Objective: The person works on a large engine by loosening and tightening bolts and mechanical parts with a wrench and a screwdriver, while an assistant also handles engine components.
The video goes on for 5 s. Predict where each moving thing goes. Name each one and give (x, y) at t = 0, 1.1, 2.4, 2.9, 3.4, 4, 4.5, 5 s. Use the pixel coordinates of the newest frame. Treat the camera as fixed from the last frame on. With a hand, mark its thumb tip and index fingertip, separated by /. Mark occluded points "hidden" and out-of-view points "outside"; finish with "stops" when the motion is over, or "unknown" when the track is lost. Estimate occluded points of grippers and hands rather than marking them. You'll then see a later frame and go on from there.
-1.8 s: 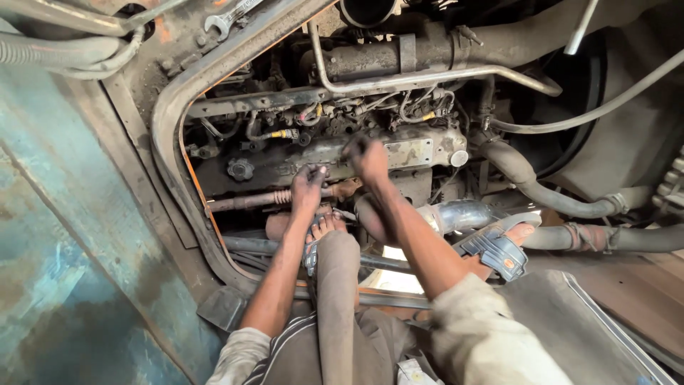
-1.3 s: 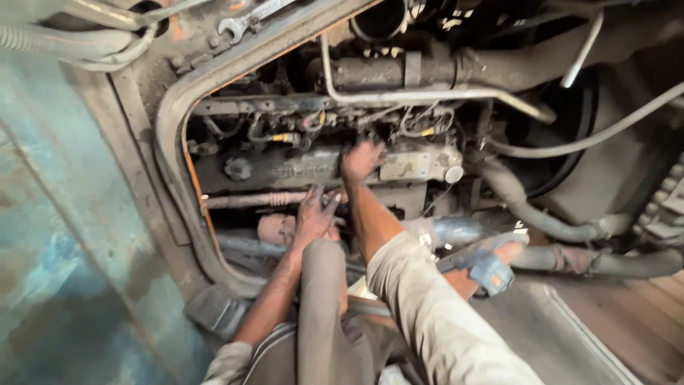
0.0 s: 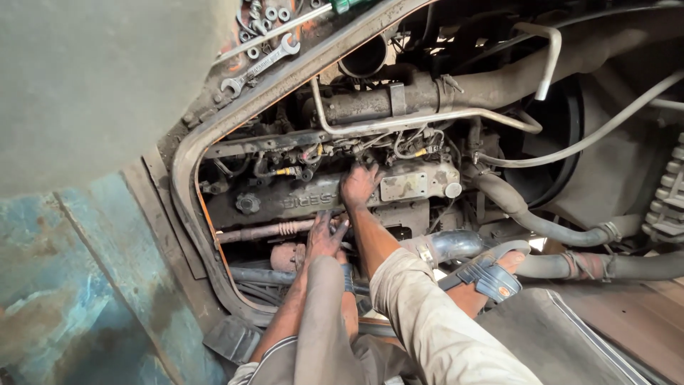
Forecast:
metal socket wrench with long handle: hidden hidden hidden hidden hidden (385, 164) (371, 167) (345, 170)
left hand: (347, 224)/(333, 210) (349, 225)/(336, 213) (335, 236)/(324, 229) (332, 230)/(323, 222) (319, 227)/(313, 218) (313, 224)/(304, 219) stops
right hand: (348, 175)/(353, 173) (343, 177)/(352, 160) (417, 176)/(419, 163) unknown

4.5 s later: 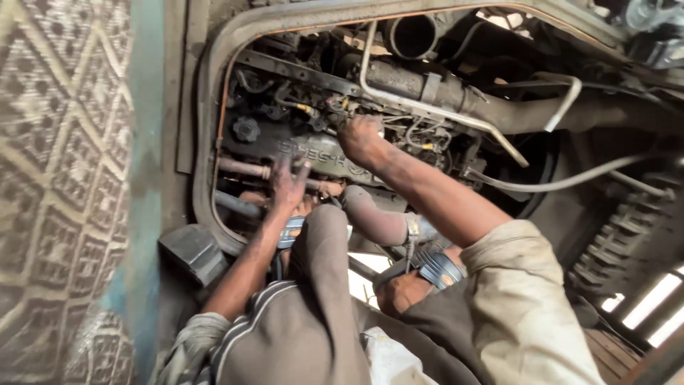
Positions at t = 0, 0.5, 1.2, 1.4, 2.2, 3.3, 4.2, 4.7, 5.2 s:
metal socket wrench with long handle: (374, 130) (355, 119) (360, 133) (362, 136) (342, 145) (367, 153) (354, 134) (353, 127) (377, 136)
left hand: (308, 165)/(294, 153) (312, 161)/(303, 151) (398, 110)/(422, 114) (302, 43)/(355, 46) (220, 74)/(277, 74) (298, 103)/(333, 108) (344, 103)/(368, 99) (321, 104)/(344, 95) (399, 146)/(405, 128)
right hand: (349, 138)/(352, 130) (364, 136)/(350, 133) (345, 143)/(346, 142) (350, 139)/(356, 143) (335, 150)/(343, 152) (352, 145)/(350, 148) (348, 134)/(350, 129) (344, 126)/(350, 133) (355, 135)/(358, 134)

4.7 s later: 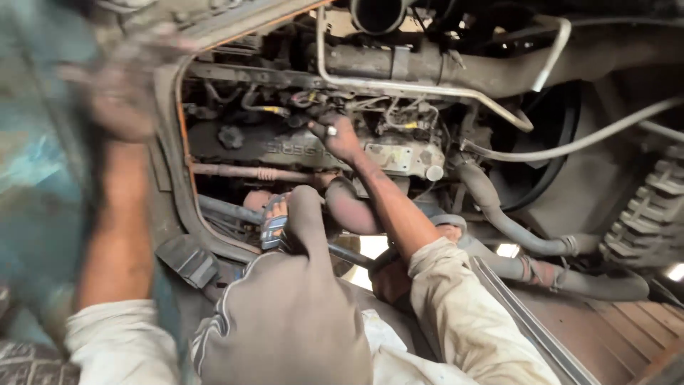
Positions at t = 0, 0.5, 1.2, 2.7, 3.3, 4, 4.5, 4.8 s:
green-handled screwdriver: hidden hidden hidden hidden (226, 160) (269, 170) (253, 131) (270, 49)
metal socket wrench with long handle: (323, 126) (354, 129) (333, 137) stops
left hand: (257, 119)/(285, 103) (362, 143)/(369, 121) (276, 149)/(270, 137) unknown
right hand: (312, 127)/(321, 132) (330, 132)/(335, 130) (324, 136)/(331, 143) (323, 135)/(326, 140) (324, 135)/(326, 142) (323, 137)/(326, 144) stops

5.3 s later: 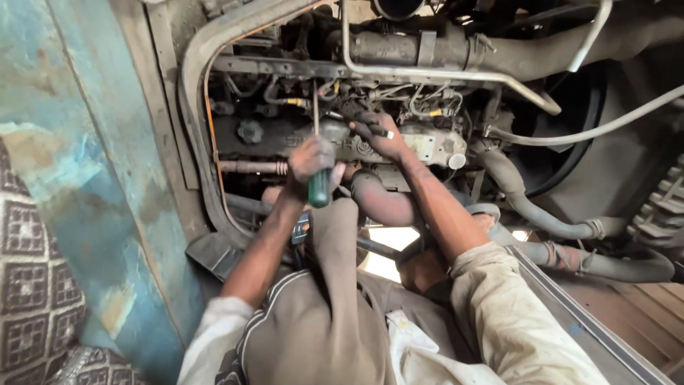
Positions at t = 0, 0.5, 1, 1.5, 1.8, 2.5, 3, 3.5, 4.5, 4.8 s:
green-handled screwdriver: (317, 153) (299, 105) (295, 90) (313, 102) (299, 121) (286, 182) (285, 166) (295, 146) (305, 120) (302, 120)
left hand: (338, 157)/(326, 160) (325, 92)/(314, 100) (319, 75)/(311, 88) (333, 83)/(319, 95) (320, 98)/(312, 105) (305, 185)/(292, 189) (309, 178)/(297, 181) (312, 184)/(300, 151) (318, 145)/(311, 136) (315, 149)/(306, 140)

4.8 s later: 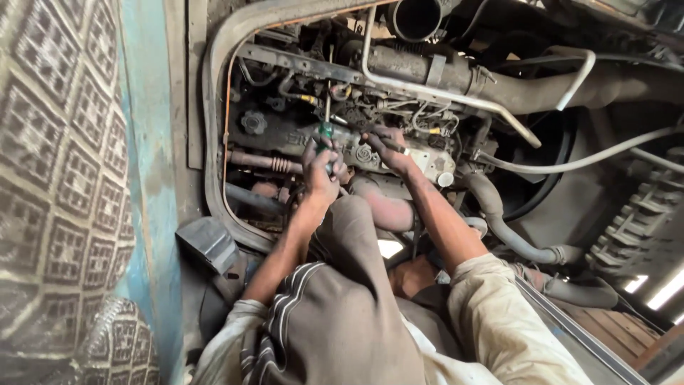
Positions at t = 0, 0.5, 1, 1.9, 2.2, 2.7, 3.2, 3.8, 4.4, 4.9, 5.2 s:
green-handled screwdriver: (326, 126) (329, 125) (350, 110) (334, 121) (338, 121) (336, 118) (337, 114) (338, 114) (336, 119) stops
metal socket wrench with long handle: (373, 135) (377, 139) (389, 139) (378, 138) (381, 131) (381, 124) (383, 120) (382, 131) (368, 110) (372, 129) (366, 130)
left hand: (333, 155)/(326, 145) (337, 153)/(326, 145) (349, 125)/(348, 119) (343, 149)/(333, 140) (345, 149)/(335, 141) (344, 150)/(334, 140) (342, 148)/(332, 140) (344, 142)/(333, 133) (340, 150)/(332, 142) stops
right hand: (366, 136)/(365, 140) (369, 141)/(368, 143) (377, 137)/(375, 129) (375, 138)/(373, 138) (376, 123)/(372, 124) (379, 115)/(370, 121) (382, 121)/(376, 125) (378, 130)/(369, 128) (365, 94)/(362, 108) (371, 151)/(370, 136) (375, 164)/(376, 153)

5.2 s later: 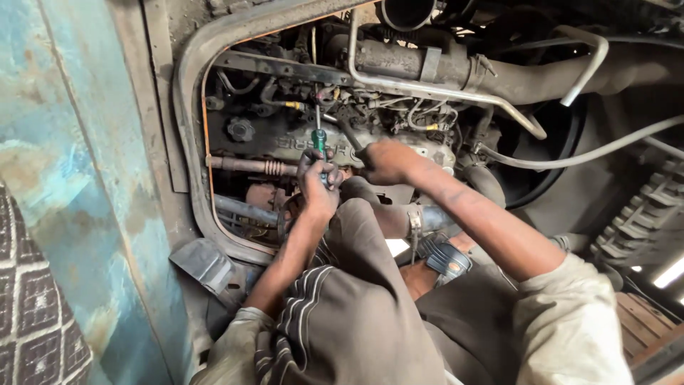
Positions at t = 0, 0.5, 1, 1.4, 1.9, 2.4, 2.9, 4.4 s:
green-handled screwdriver: (318, 135) (314, 135) (315, 133) (315, 131) (318, 133) (323, 132) (321, 134) (319, 152)
left hand: (328, 166)/(317, 157) (324, 167)/(315, 158) (327, 163)/(315, 154) (325, 163)/(315, 154) (329, 166)/(327, 159) (332, 158)/(327, 153) (330, 161)/(328, 157) (319, 176)/(318, 174)
right hand: (364, 177)/(365, 163) (356, 151)/(359, 152) (387, 167)/(388, 166) (385, 164)/(382, 155) (385, 162)/(388, 163) (383, 163)/(387, 163) (377, 159)/(379, 158) (379, 163)/(386, 152)

